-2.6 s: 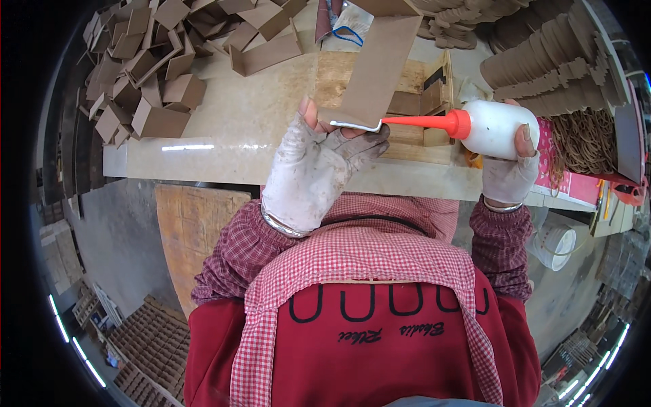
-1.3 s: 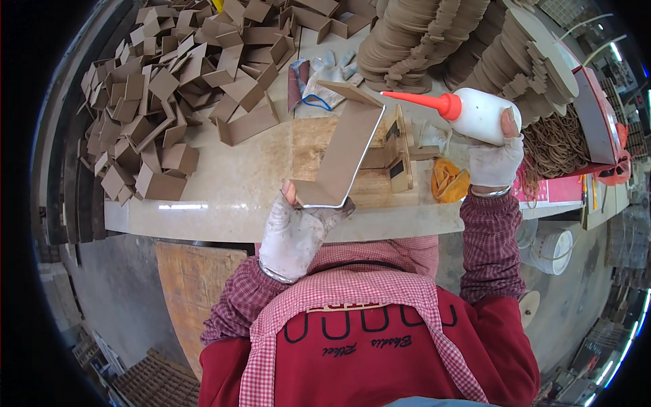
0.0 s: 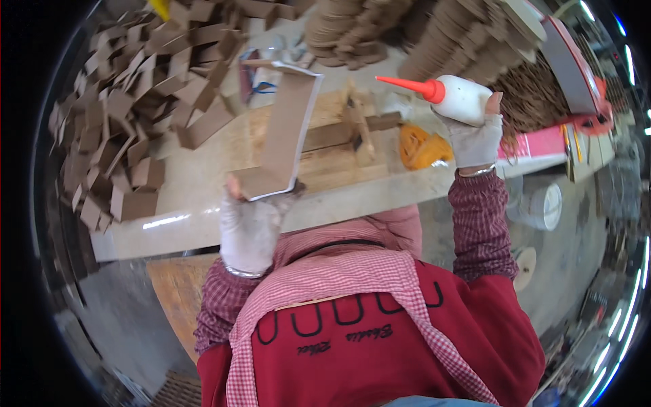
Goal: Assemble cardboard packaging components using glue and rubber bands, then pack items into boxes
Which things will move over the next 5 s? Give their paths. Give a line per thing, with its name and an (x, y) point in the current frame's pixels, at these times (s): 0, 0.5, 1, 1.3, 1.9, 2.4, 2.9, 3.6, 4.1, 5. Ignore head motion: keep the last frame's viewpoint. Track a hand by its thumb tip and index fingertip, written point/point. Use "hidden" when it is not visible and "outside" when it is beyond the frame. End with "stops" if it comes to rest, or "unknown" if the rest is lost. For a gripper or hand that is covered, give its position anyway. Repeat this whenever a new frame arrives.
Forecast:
white glue bottle with red nozzle: (458, 99) (455, 127) stops
U-shaped folded cardboard strip: (286, 132) (286, 153) (311, 135) (312, 132) (313, 135) (308, 140) (308, 139) (315, 134) stops
rounded cardboard side panel: hidden hidden hidden hidden hidden (493, 7) outside (341, 195) (343, 193) (316, 154)
rounded cardboard side panel: hidden hidden hidden hidden hidden hidden (493, 1) (352, 190) (397, 191) (384, 63)
left hand: (240, 180)/(267, 166) (236, 182)/(250, 172) (271, 129)/(273, 139) (272, 123)/(273, 135) (271, 128)/(275, 135) (269, 139)/(270, 144) (267, 142)/(270, 147) (306, 211)/(292, 184) (336, 199)/(340, 182) (335, 144)/(331, 141)
right hand: (494, 97)/(471, 86) (481, 126)/(472, 127) (502, 167)/(501, 164) (508, 170)/(506, 166) (500, 144)/(495, 141) (554, 120)/(553, 109) (507, 37)/(511, 3) (380, 218)/(372, 187) (417, 208)/(414, 189) (431, 90)/(419, 62)

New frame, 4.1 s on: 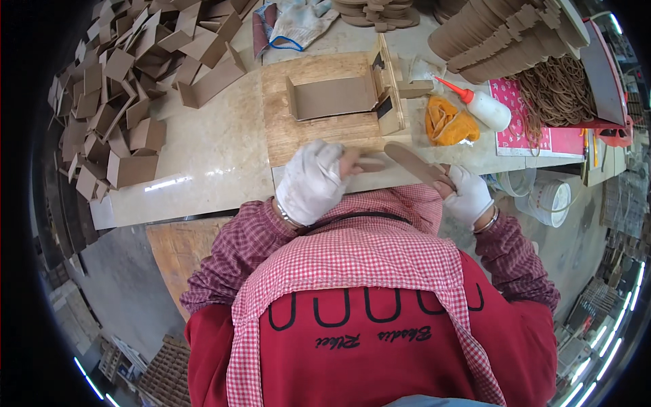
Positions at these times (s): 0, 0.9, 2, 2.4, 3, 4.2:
U-shaped folded cardboard strip: (333, 98) (333, 98) (333, 98) (339, 103) (347, 104) (346, 106)
rounded cardboard side panel: (361, 163) (334, 116) (338, 116) (330, 122) stops
rounded cardboard side panel: (417, 166) (423, 24) (325, 78) (318, 75) (322, 76) (323, 78)
left hand: (353, 169)/(360, 150) (357, 107)/(353, 103) (364, 114)/(361, 97) (294, 136)/(284, 74) (297, 140)/(289, 76) (313, 139)/(296, 98)
right hand: (437, 186)/(435, 166) (473, 62)/(463, 30) (356, 76)/(351, 65) (373, 109)/(353, 66) (368, 112)/(354, 68) (367, 113)/(352, 65)

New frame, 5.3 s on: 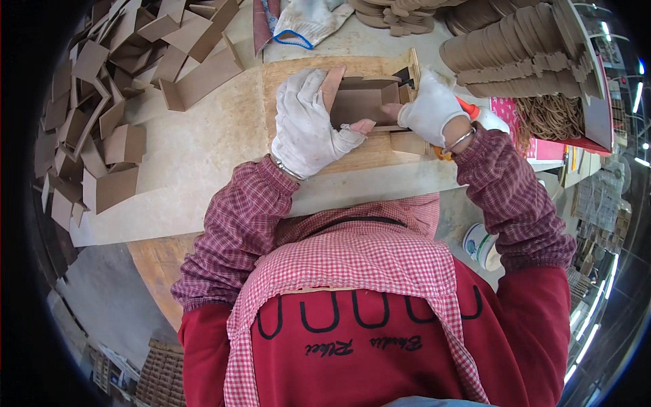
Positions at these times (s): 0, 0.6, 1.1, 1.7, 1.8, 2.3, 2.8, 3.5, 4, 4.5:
rounded cardboard side panel: (372, 129) (375, 129) (361, 130) (348, 131) (350, 131) (348, 134) (349, 134) (368, 129) (369, 130) (344, 136)
rounded cardboard side panel: (360, 81) (363, 81) (352, 82) (341, 83) (341, 84) (343, 84) (340, 84) (362, 82) (364, 82) (341, 85)
left hand: (374, 123)/(342, 65) (375, 123)/(346, 67) (365, 134)/(338, 67) (311, 133)/(298, 82) (316, 136)/(303, 85) (321, 149)/(303, 103) (339, 138)/(303, 90) (382, 136)/(340, 70) (381, 134)/(340, 70) (336, 147)/(313, 77)
right hand: (397, 115)/(419, 93) (406, 121)/(424, 79) (393, 122)/(377, 78) (391, 122)/(372, 74) (394, 125)/(377, 75) (394, 126)/(380, 74) (391, 124)/(378, 76) (407, 96)/(426, 67) (402, 115)/(423, 69) (387, 125)/(376, 79)

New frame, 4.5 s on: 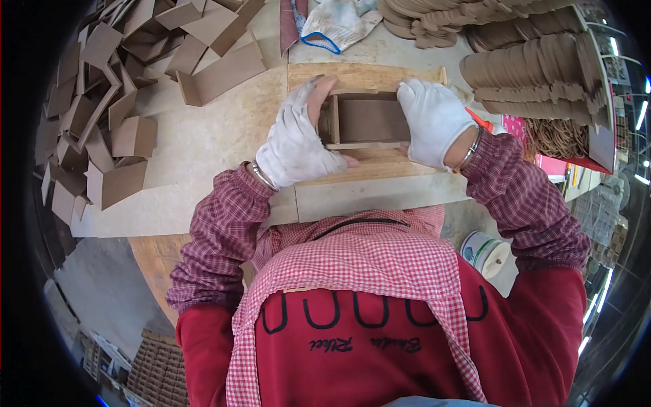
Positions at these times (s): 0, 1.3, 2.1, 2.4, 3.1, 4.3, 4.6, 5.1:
U-shaped folded cardboard strip: (372, 120) (387, 94) (366, 160) (398, 205) (382, 199) (370, 184) (369, 180) (356, 175)
rounded cardboard side panel: (368, 147) (356, 148) (364, 210) (396, 243) (381, 239) (364, 223) (353, 213) (344, 220)
rounded cardboard side panel: (368, 95) (402, 92) (372, 138) (395, 177) (372, 172) stops
tan rubber band: hidden hidden (523, 163) (392, 163) (363, 178) (379, 228) (349, 240) (345, 208)
left hand: (360, 157)/(343, 84) (325, 151)/(319, 107) (355, 218)/(328, 148) (385, 248)/(383, 157) (365, 252)/(363, 169) (352, 238)/(345, 183) (352, 237)/(347, 184) (334, 230)/(336, 189)
right hand: (408, 137)/(402, 92) (381, 202)/(399, 123) (531, 153)/(533, 149) (412, 157)/(406, 158) (386, 162)/(385, 164) (412, 240)/(418, 237) (368, 267)/(364, 259) (396, 198)/(396, 190)

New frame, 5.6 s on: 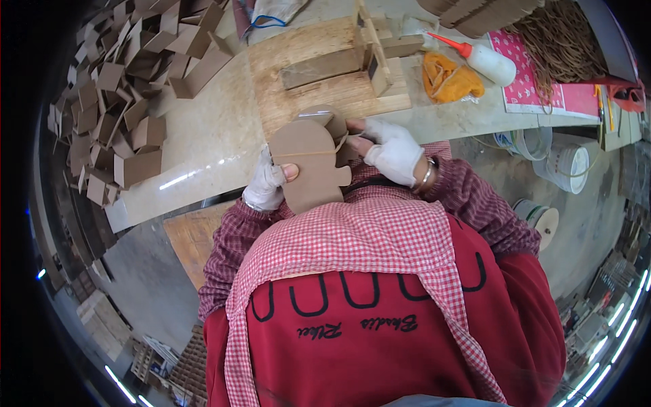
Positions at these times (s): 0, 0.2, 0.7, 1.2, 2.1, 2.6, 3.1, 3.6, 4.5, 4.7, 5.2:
U-shaped folded cardboard strip: (325, 124) (328, 125) (324, 125) (323, 125) (322, 129) (325, 139) (286, 101) (301, 95) (333, 86) (345, 94) (293, 68)
rounded cardboard side panel: (308, 165) (309, 167) (310, 170) (310, 171) (307, 169) (299, 162) (255, 126) (256, 115) (279, 91) (286, 99) (235, 75)
rounded cardboard side panel: (334, 114) (336, 116) (335, 118) (334, 118) (332, 118) (335, 136) (300, 94) (308, 82) (339, 65) (353, 71) (290, 46)
tan rubber band: (311, 153) (311, 155) (310, 159) (310, 163) (307, 162) (299, 151) (243, 99) (236, 82) (257, 54) (266, 57) (202, 46)
left hand: (295, 172)/(306, 138) (298, 173)/(305, 140) (298, 177)/(305, 142) (296, 178)/(303, 142) (291, 189)/(296, 144) (293, 167)/(304, 137) (234, 131)/(249, 108) (227, 118)/(250, 95) (238, 87)/(267, 74) (244, 94)/(273, 78) (193, 88)/(221, 62)
right hand: (362, 140)/(355, 123) (360, 151)/(352, 139) (357, 139)/(355, 146) (358, 144)/(346, 136) (352, 142)/(340, 135) (540, 99)/(540, 97) (538, 101)/(539, 98) (510, 41)/(499, 26) (325, 62)/(317, 54) (326, 62)/(318, 52) outside/(393, 7)

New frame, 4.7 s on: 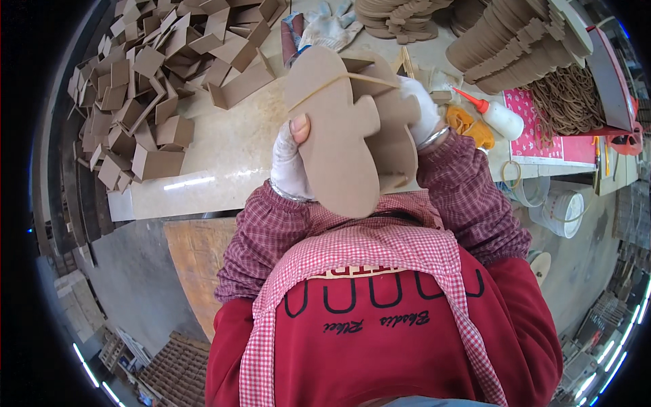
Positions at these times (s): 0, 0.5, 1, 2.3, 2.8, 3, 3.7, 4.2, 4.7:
U-shaped folded cardboard strip: (384, 137) (343, 106) hidden (345, 85) (351, 125) (353, 138) (360, 189) stops
rounded cardboard side panel: (332, 132) (288, 99) (297, 73) (299, 57) (301, 81) (304, 108) (355, 228) stops
rounded cardboard side panel: (395, 118) (343, 85) hidden (353, 111) (351, 108) (355, 122) (373, 178) (359, 179) (359, 182)
tan rubber band: (319, 90) (262, 63) (280, 55) (279, 54) (275, 74) (280, 116) (331, 238) stops
tan rubber band: hidden hidden hidden (317, 41) (312, 75) (321, 100) (363, 221) (372, 225) (372, 224)
left hand: (300, 121)/(318, 109) (249, 102)/(274, 83) (277, 75)/(271, 62) (325, 90)/(316, 55) (290, 109)/(266, 86) (253, 107)/(238, 93) (350, 224)/(355, 176) (360, 218)/(349, 202) (356, 214)/(347, 204)
right hand: (370, 105)/(363, 93) (438, 59)/(439, 70) (384, 99)/(366, 82) (379, 51)/(358, 58) (352, 73)/(357, 53) (361, 96)/(360, 57) (420, 197)/(403, 162) (384, 197)/(377, 195) (387, 193)/(381, 191)

